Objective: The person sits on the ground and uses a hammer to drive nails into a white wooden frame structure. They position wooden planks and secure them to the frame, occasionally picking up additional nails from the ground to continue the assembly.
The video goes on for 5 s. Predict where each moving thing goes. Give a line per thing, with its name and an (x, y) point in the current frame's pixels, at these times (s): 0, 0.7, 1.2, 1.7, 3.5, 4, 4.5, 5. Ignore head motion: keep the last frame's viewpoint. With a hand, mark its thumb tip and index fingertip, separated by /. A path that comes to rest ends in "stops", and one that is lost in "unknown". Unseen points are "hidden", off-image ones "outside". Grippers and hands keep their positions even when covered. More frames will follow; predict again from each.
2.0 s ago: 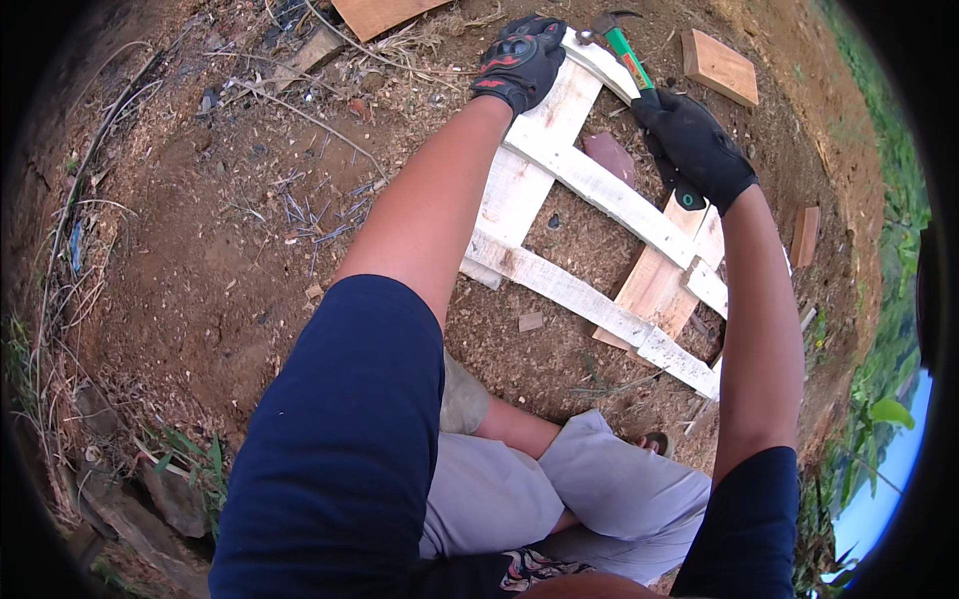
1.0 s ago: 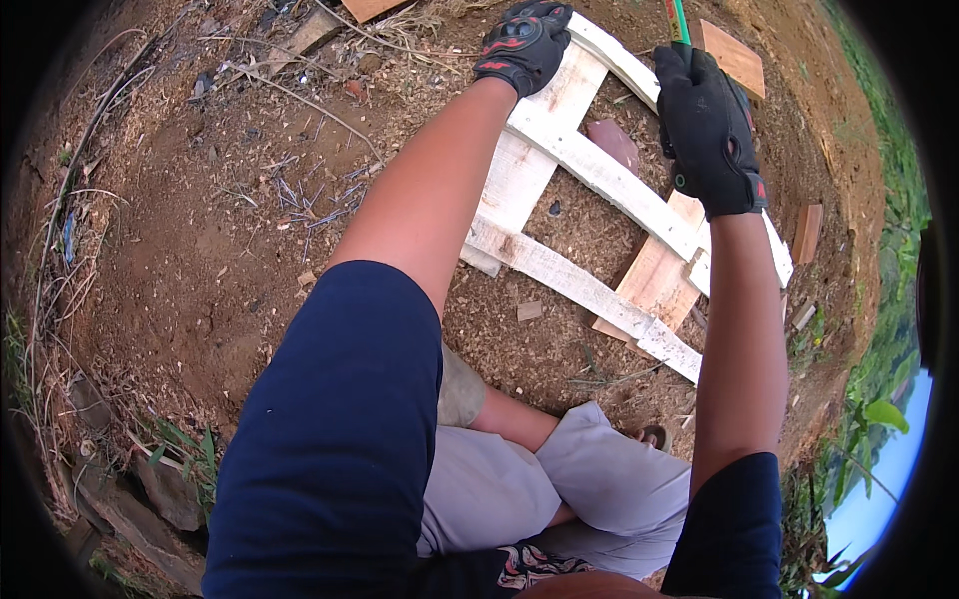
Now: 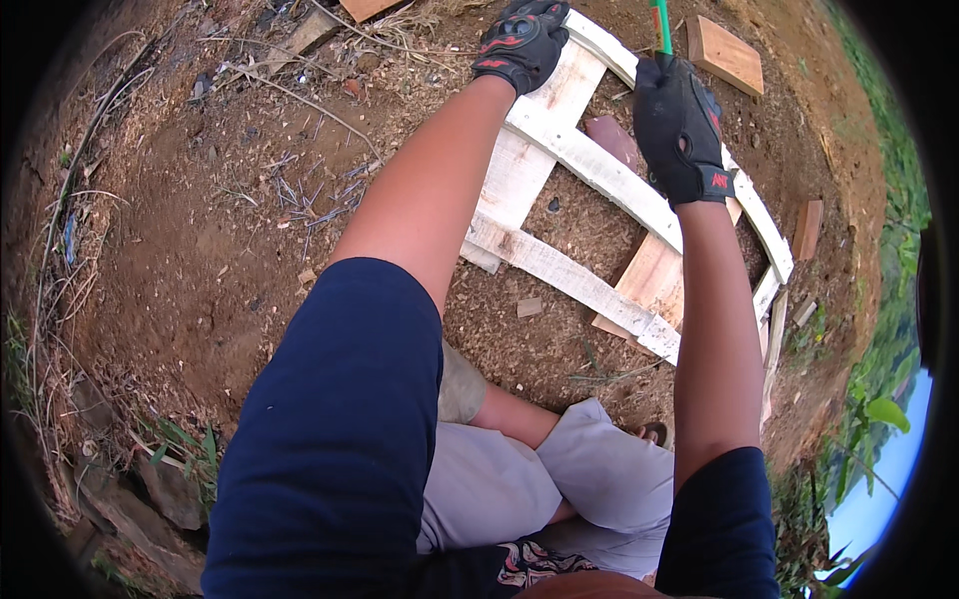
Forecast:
green-handled claw hammer: (665, 42) (628, 84) (702, 293) (666, 220) (722, 247) (714, 241) (717, 244) (720, 247)
left hand: (560, 34)/(559, 8) (558, 34)/(555, 11) (549, 38)/(518, 34) (516, 15)/(485, 26) (498, 115)/(462, 78) (294, 186)/(290, 156) (318, 202)/(313, 176) (319, 207)/(306, 181)
right hand: (635, 70)/(649, 76) (612, 111)/(627, 114) (680, 309)/(668, 318) (651, 252)/(635, 260) (702, 252)/(689, 265) stops

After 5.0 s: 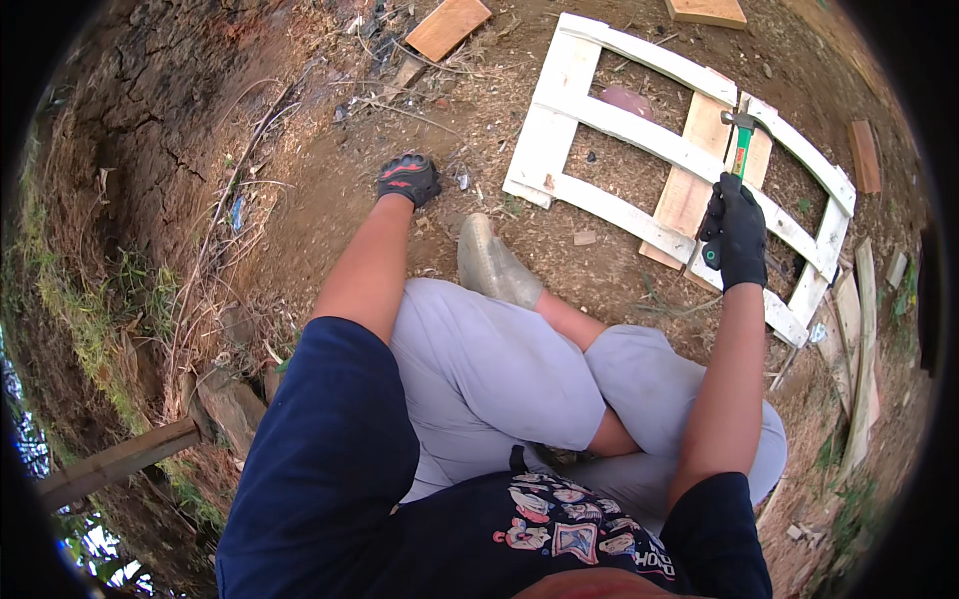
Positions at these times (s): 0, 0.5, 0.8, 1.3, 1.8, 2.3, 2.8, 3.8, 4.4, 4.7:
green-handled claw hammer: (739, 163) (737, 165) (732, 165) (722, 171) (720, 176) (719, 176) (653, 34) (637, 40) (648, 38) (646, 36)
left hand: (435, 185)/(425, 170) (429, 168)/(423, 163) (436, 153)/(431, 146) (563, 34)/(551, 30) (593, 18)/(588, 15) (602, 22)/(597, 16) (604, 24)/(608, 17) (612, 30)/(607, 20) (614, 31)/(610, 21) (599, 23)/(598, 13)
right hand: (723, 176)/(719, 190) (721, 175)/(715, 190) (718, 176)/(710, 191) (707, 186)/(701, 198) (706, 194)/(702, 209) (705, 195)/(701, 212) (640, 68)/(655, 76) (616, 76)/(633, 80) (617, 80)/(634, 78) (620, 68)/(636, 73)

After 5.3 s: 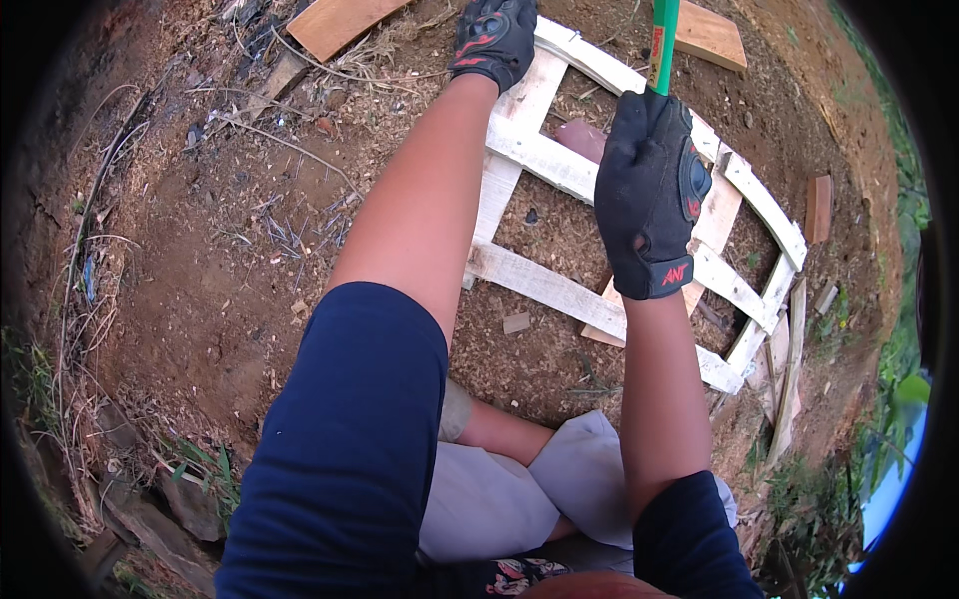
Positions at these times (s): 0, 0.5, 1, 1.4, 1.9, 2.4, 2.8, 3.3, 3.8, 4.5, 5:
green-handled claw hammer: (659, 72) (613, 95) (691, 71) (730, 82) (599, 82) (687, 118) (729, 330) (702, 291) stops
left hand: (526, 10)/(520, 2) (532, 10)/outside (529, 11)/(520, 0) (533, 8)/outside (535, 11)/(527, 0) (534, 8)/outside (451, 64)/(429, 58) (283, 205)/(284, 185) (300, 222)/(293, 187) (291, 227)/(283, 190) (297, 230)/(283, 195)
right hand: (597, 118)/(612, 120) (589, 131)/(610, 131) (633, 102)/(639, 115) (623, 103)/(642, 112) (570, 129)/(597, 127) (665, 156)/(669, 168) (713, 345)/(695, 357) (682, 305)/(670, 323) (692, 311)/(680, 325) stops

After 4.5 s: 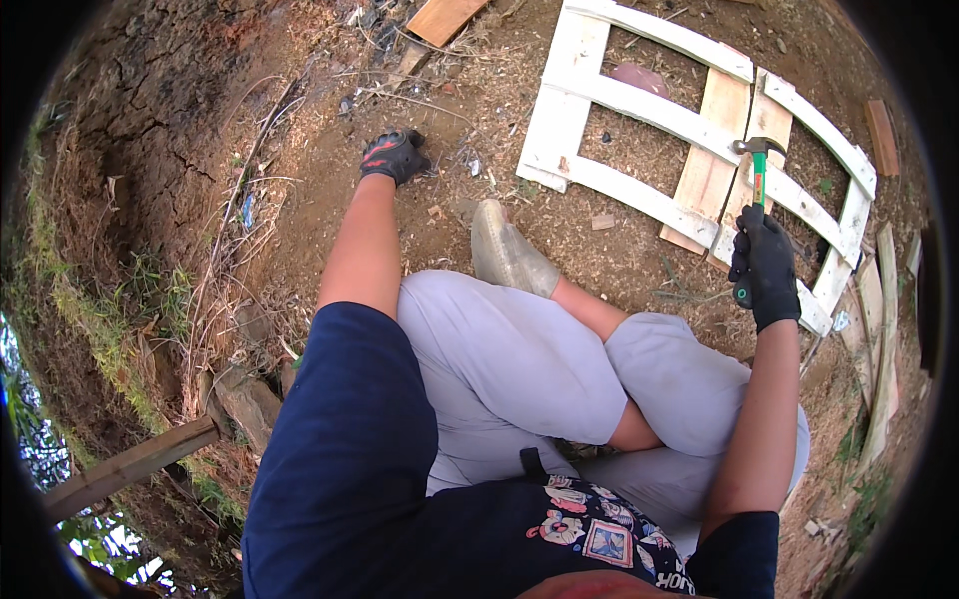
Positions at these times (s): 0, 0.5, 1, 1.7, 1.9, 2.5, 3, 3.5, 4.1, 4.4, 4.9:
green-handled claw hammer: (758, 193) (759, 193) (757, 193) (756, 192) (756, 192) (749, 170) (778, 175) (743, 160) (756, 168) (761, 167) (741, 157)
small metal nail: hidden hidden hidden hidden hidden (668, 166) (714, 212) (708, 209) (696, 200) (700, 192) hidden
left hand: (427, 164)/(419, 140) (431, 167)/(419, 145) (426, 168)/(419, 149) (424, 158)/(415, 156) (421, 149)/(411, 145) (658, 180)/(643, 167) (708, 215)/(695, 204) (700, 210)/(686, 207) (695, 186)/(681, 187) (693, 180)/(685, 176) (687, 182)/(682, 175)
right hand: (748, 204)/(743, 226) (746, 208)/(740, 225) (742, 210)/(739, 222) (741, 209)/(739, 223) (739, 209)/(739, 224) (706, 198)/(712, 194) (728, 201)/(737, 196) (695, 220)/(720, 208) (705, 212)/(724, 205) (711, 206)/(723, 203) (694, 202)/(712, 197)

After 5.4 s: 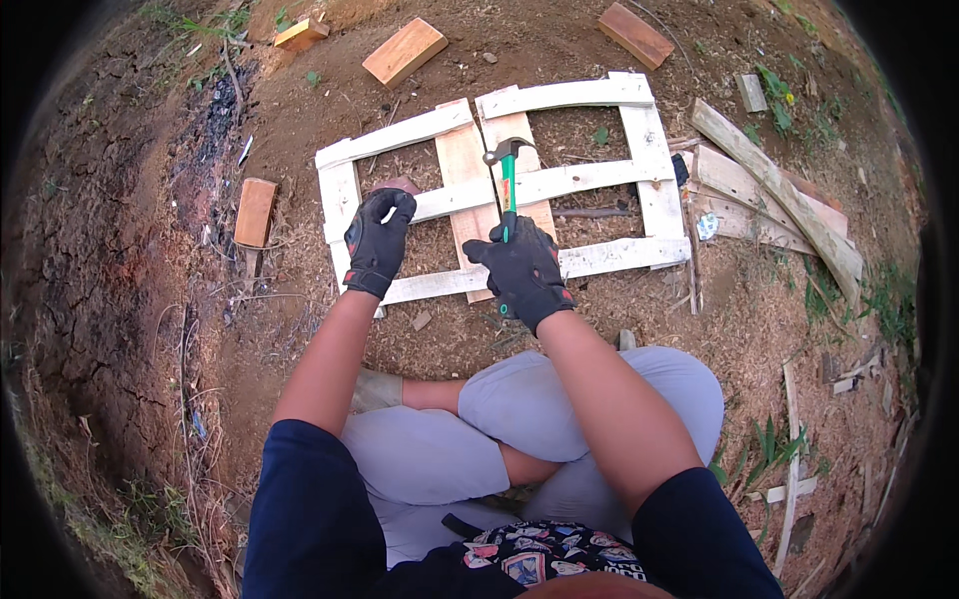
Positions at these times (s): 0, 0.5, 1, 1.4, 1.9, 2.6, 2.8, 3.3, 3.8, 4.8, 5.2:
green-handled claw hammer: (508, 198) (513, 209) (508, 212) (508, 213) (504, 214) (507, 198) (487, 124) (463, 132) (453, 115) (459, 137) (462, 129)
left hand: (409, 201)/(403, 200) (428, 100)/(422, 102) (435, 107)/(429, 102) (439, 105)/(434, 100) (441, 109)/(434, 102) (449, 112)/(443, 107) (452, 110)/(446, 105) (452, 114)/(447, 107) (451, 112)/(446, 107) (400, 111)/(396, 107) (397, 118)/(395, 119)
right hand: (467, 251)/(495, 249) (477, 257)/(504, 254) (476, 261)/(501, 257) (476, 263)/(502, 257) (475, 265)/(501, 260) (501, 231)/(514, 241) (491, 158)/(503, 170) (469, 155)/(482, 157) (458, 145)/(471, 145) (463, 154)/(476, 158) (464, 151)/(478, 155)

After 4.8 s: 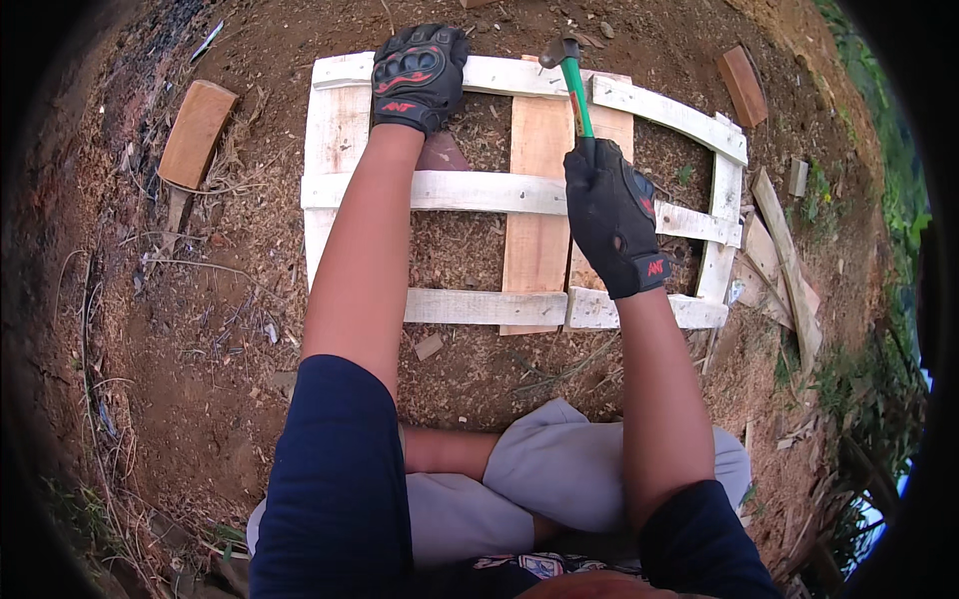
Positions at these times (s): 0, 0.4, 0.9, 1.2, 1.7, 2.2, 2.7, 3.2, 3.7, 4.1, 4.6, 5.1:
green-handled claw hammer: (583, 120) (595, 112) (651, 61) (595, 116) (613, 92) (627, 79) (656, 66) (641, 78) (587, 103) (612, 122) (628, 107) (637, 106)
left hand: (471, 41)/(462, 33) (460, 48)/(448, 48) stops
right hand: (585, 147)/(591, 156) (589, 144)/(596, 156) (624, 112)/(629, 117) (584, 146)/(594, 159) (598, 133)/(608, 144) (608, 124)/(613, 136) (615, 114)/(618, 121) (608, 121)/(611, 126) (584, 137)/(598, 151) (606, 140)/(587, 166) (619, 132)/(599, 158) (604, 139)/(605, 158)

